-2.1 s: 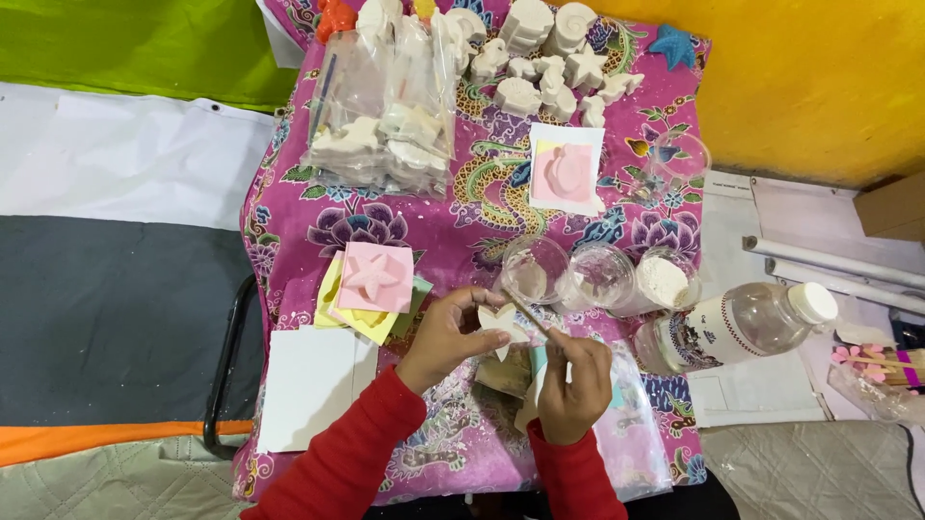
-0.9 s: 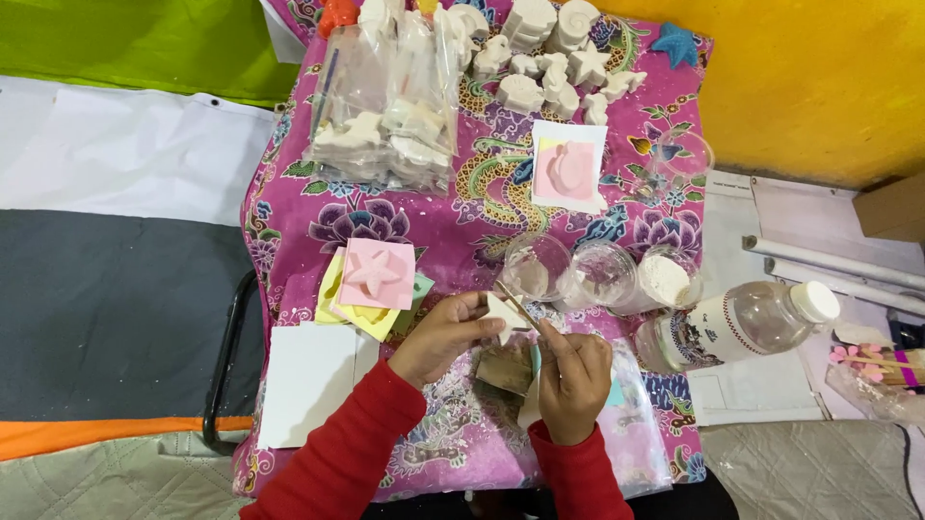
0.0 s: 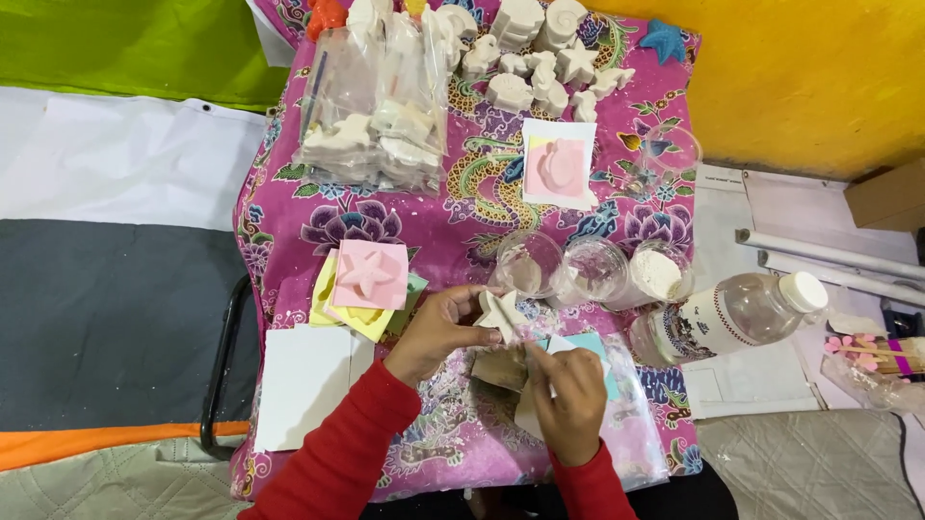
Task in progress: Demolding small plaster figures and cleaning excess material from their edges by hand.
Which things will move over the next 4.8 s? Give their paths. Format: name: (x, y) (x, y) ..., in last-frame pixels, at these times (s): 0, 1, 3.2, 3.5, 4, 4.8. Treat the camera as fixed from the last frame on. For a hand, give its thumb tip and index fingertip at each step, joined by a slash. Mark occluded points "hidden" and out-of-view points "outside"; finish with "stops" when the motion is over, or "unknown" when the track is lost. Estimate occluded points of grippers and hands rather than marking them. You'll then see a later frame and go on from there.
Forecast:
white plaster star: (502, 315) (516, 355) (604, 38) stops
thin wooden scraping stick: (507, 319) hidden hidden (561, 363) stops
folded gray sandpaper piece: (499, 368) (499, 368) (499, 368) (499, 368) (499, 376) (541, 327)
left hand: (501, 342)/(506, 290) (517, 381)/(530, 326) unknown
right hand: (532, 358)/(533, 341) (544, 346)/(506, 326) (650, 11)/(656, 0) (643, 64)/(643, 78) (504, 397)/(513, 361) (555, 338)/(552, 333)

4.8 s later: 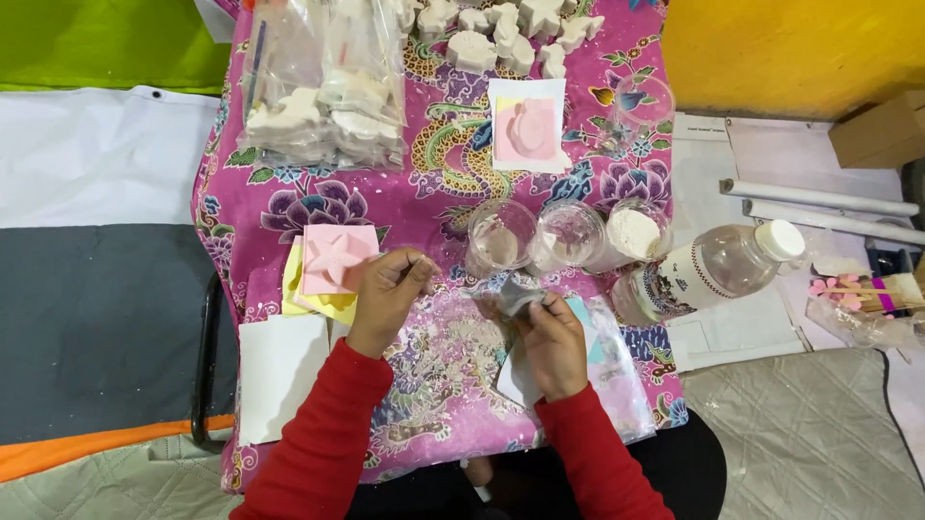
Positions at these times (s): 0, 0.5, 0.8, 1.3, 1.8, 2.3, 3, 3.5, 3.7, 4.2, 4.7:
folded gray sandpaper piece: (517, 296) (552, 330) (556, 334) (561, 341) (566, 347) (566, 347) (566, 347) hidden hidden hidden hidden
clear plastic mixing cup: (500, 238) (500, 238) (500, 239) (502, 272) (479, 239) (480, 248) stops
clear plastic cup with a little plaster powder: (565, 237) (565, 237) (565, 237) (565, 237) (565, 237) (565, 237) (575, 238) (575, 322) (567, 329) (549, 312) (547, 310)
clear plastic spoon: hidden hidden (516, 255) (523, 281) (600, 288) (634, 280) (662, 314) (595, 337) (573, 338) (556, 326) (566, 335)
left hand: (432, 259)/(438, 268) (520, 286)/(442, 182) (519, 260)/(437, 198) (522, 297)/(462, 245) (508, 268)/(441, 200) (540, 328)/(479, 279) (605, 261)/(537, 209) (596, 351)/(576, 321) (583, 365)/(561, 326) (573, 336)/(560, 312) (580, 343)/(577, 308)
right hand: (532, 306)/(528, 301) (561, 341)/(549, 313) (466, 287)/(487, 247) (542, 296)/(536, 287) (672, 335)/(661, 325) (686, 317)/(689, 312) (707, 349)/(710, 339) (622, 355)/(606, 347) (593, 360)/(581, 353) (575, 350)/(578, 338) (593, 346)/(595, 335)

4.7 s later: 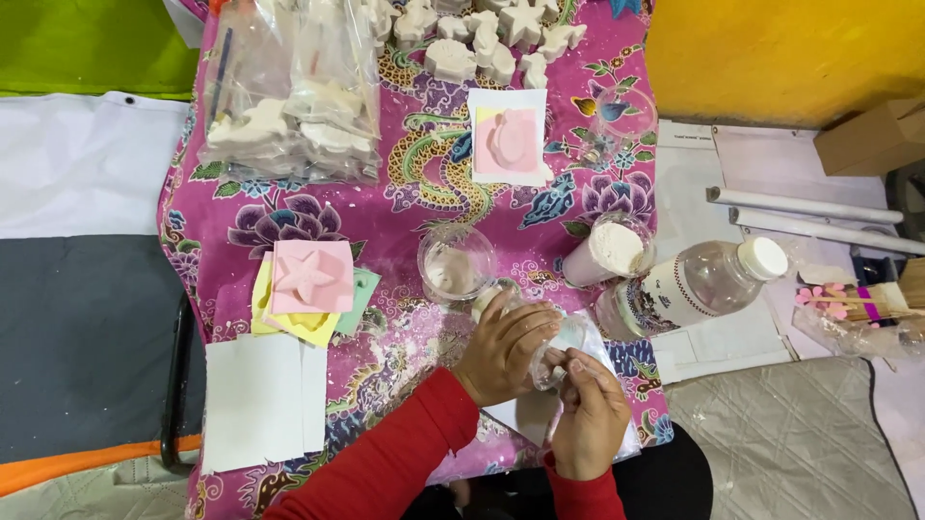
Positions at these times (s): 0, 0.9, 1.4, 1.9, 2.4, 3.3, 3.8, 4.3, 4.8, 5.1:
clear plastic cup with a little plaster powder: (525, 329) (537, 318) (529, 315) (525, 316) (552, 343) (528, 333) (537, 335) (542, 321) (535, 316) (524, 293)
clear plastic spoon: (546, 352) (574, 335) (517, 262) (495, 275) (550, 347) (543, 359) (558, 346) (572, 336) (539, 279) (461, 282)
left hand: (559, 364)/(554, 328) (561, 354)/(518, 281) (559, 346)/(511, 278) (556, 345)/(522, 280) (565, 379)/(539, 301) (560, 359)/(563, 344) (567, 374)/(548, 316) (560, 354)/(517, 284) (559, 347)/(512, 282) (563, 343)/(520, 285)
right hand: (574, 363)/(577, 352) (630, 359)/(624, 350) (555, 282)/(551, 277) (533, 297)/(530, 285) (569, 359)/(551, 360) (568, 371)/(568, 360) (596, 363)/(593, 354) (622, 355)/(619, 346) (588, 293)/(585, 280) (491, 300)/(478, 299)

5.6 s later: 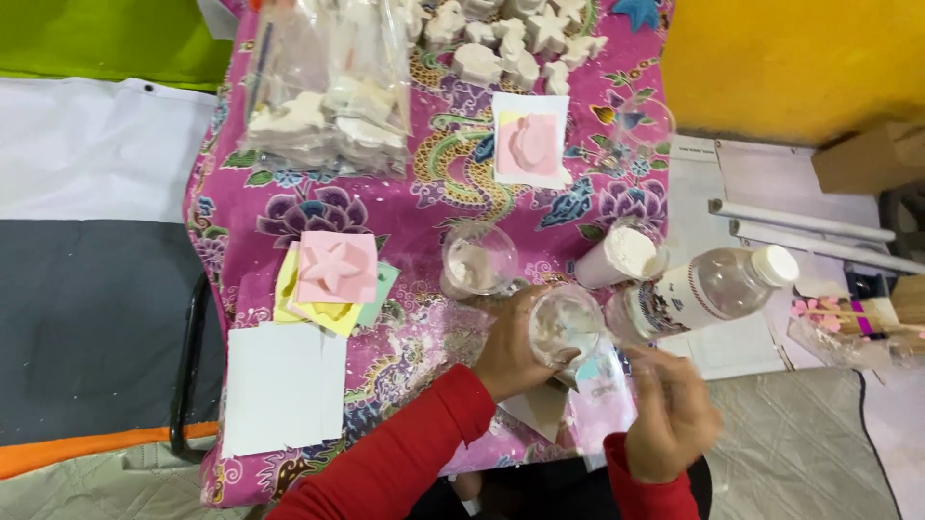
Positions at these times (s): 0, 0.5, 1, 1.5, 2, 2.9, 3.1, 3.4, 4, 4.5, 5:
clear plastic mixing cup: (477, 260) (477, 260) (477, 260) (477, 260) (477, 260) (477, 262) (476, 259) (474, 276) (468, 324) (467, 322) (442, 307)
clear plastic cup with a little plaster powder: (564, 326) (561, 344) (553, 329) (555, 332) (569, 309) (546, 292) (546, 292) (546, 292) (546, 292) (546, 292) (540, 301)
clear plastic spoon: (596, 335) (580, 343) (560, 355) (567, 350) (590, 331) (594, 309) (594, 301) (597, 298) (479, 340) (484, 334) (455, 318)
left hand: (580, 354)/(549, 289) (582, 369)/(558, 336) (568, 356)/(576, 348) (572, 351)/(580, 349) (577, 341)/(544, 274) (500, 306)/(431, 234) (505, 296)/(432, 224) (500, 309)/(429, 242) (491, 352)/(432, 288) (494, 349)/(437, 285) (474, 324)/(404, 277)
right hand: (640, 357)/(638, 350) (591, 365)/(593, 358) (575, 375)/(576, 363) (589, 369)/(590, 355) (628, 351)/(625, 347) (638, 333)/(636, 325) (640, 329)/(640, 321) (646, 328)/(645, 315) (500, 366)/(481, 367) (508, 358)/(515, 332) (546, 336)/(516, 270)

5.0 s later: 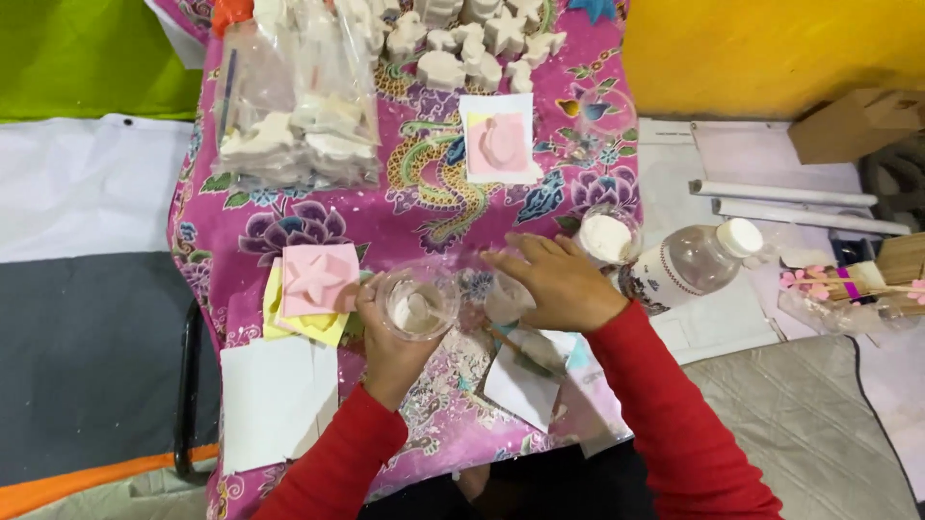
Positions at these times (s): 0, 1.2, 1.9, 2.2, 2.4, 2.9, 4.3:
clear plastic mixing cup: (421, 303) (453, 312) (455, 301) (475, 299) stops
clear plastic cup with a little plaster powder: (515, 289) (550, 233) stops
clear plastic spoon: (435, 313) (469, 323) (472, 305) hidden hidden hidden hidden
clear plastic water bottle with label: (684, 266) (684, 266) (677, 269) (679, 268) (679, 276) (700, 358) (570, 323)
white bottle cap: (740, 238) (740, 238) (739, 234) (741, 236) (740, 242) (870, 318) (488, 220)
left hand: (454, 318)/(382, 279) (485, 341)/(425, 287) (481, 339)/(414, 277) (490, 389)/(418, 349) (584, 419)/(549, 395) (849, 326)/(891, 314) (533, 248)/(501, 184)
right hand: (524, 322)/(490, 262) (578, 313)/(596, 275) (633, 275)/(724, 263) (639, 273)/(723, 264) (647, 279)/(722, 264) (678, 386)/(714, 306) (546, 363)/(599, 272)

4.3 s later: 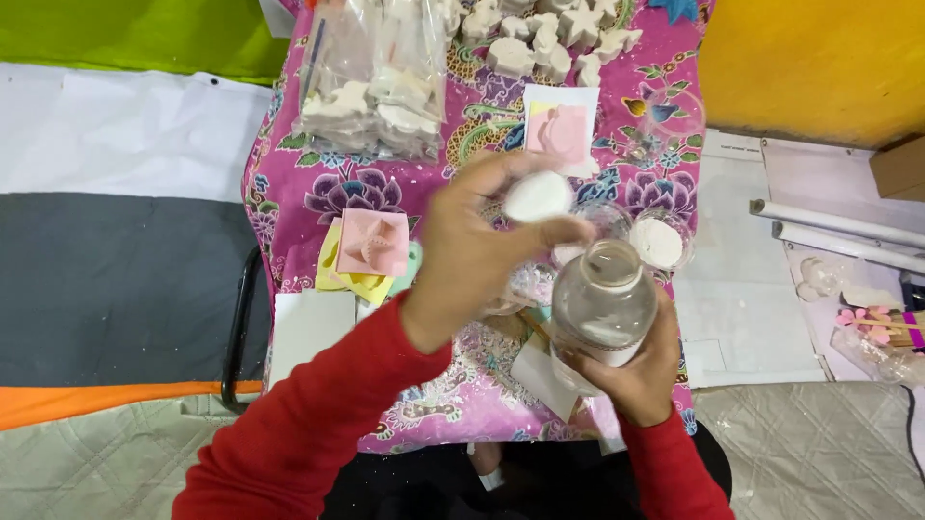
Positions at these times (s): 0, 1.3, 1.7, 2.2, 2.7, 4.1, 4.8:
clear plastic mixing cup: (506, 292) (492, 280) (493, 289) (491, 286) (493, 288) (490, 282) (484, 265)
clear plastic water bottle with label: (600, 318) (600, 323) (593, 335) (591, 332) (592, 332) (600, 325) (555, 355)
white bottle cap: (538, 199) (439, 280) (438, 290) (434, 288) (436, 290) (434, 279) (496, 280)
left hand: (578, 231)/(555, 168) (468, 296)/(464, 293) (467, 302)/(469, 294) (466, 304)/(470, 291) (469, 303)/(472, 284) (468, 282)/(470, 268) (491, 298)/(499, 251)
right hand: (571, 353)/(637, 273) (597, 374)/(617, 284) (595, 383)/(606, 296) (605, 381)/(605, 293) (608, 385)/(607, 294) (587, 372)/(619, 286) (538, 401)/(576, 308)

